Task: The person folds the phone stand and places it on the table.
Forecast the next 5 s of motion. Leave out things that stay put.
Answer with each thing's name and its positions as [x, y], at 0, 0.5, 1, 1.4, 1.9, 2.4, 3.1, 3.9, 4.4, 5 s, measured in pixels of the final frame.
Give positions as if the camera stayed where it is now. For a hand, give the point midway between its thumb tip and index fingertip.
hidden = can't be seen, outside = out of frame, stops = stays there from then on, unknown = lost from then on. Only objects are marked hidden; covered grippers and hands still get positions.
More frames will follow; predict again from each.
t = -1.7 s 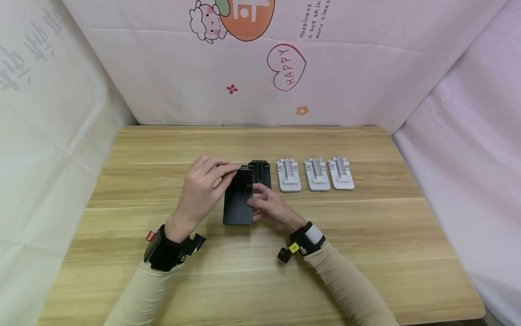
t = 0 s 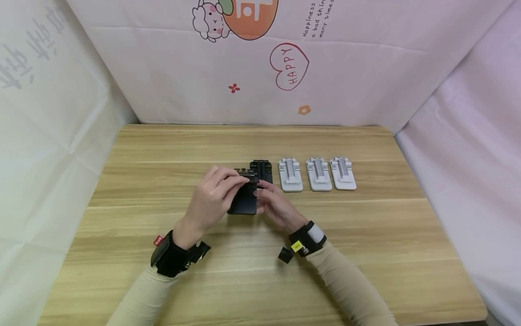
black folding phone stand: [244, 192] [249, 186] [250, 184] [251, 184] [251, 184] [251, 185] [249, 187] stops
left hand: [249, 182] [253, 193] [254, 197] [255, 200] [255, 201] [249, 186] [241, 180] [242, 184] stops
right hand: [257, 188] [262, 183] [264, 180] [265, 180] [265, 180] [265, 182] [265, 182] [267, 177] [265, 180] [265, 182]

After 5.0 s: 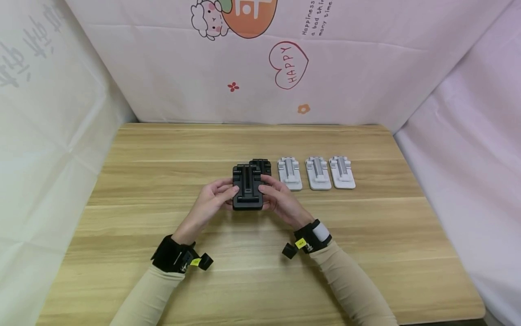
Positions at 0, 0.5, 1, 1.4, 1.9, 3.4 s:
black folding phone stand: [247, 187] [246, 187] [246, 187] [238, 181] [227, 174] [230, 175]
left hand: [242, 183] [242, 184] [241, 184] [232, 179] [222, 172] [227, 174]

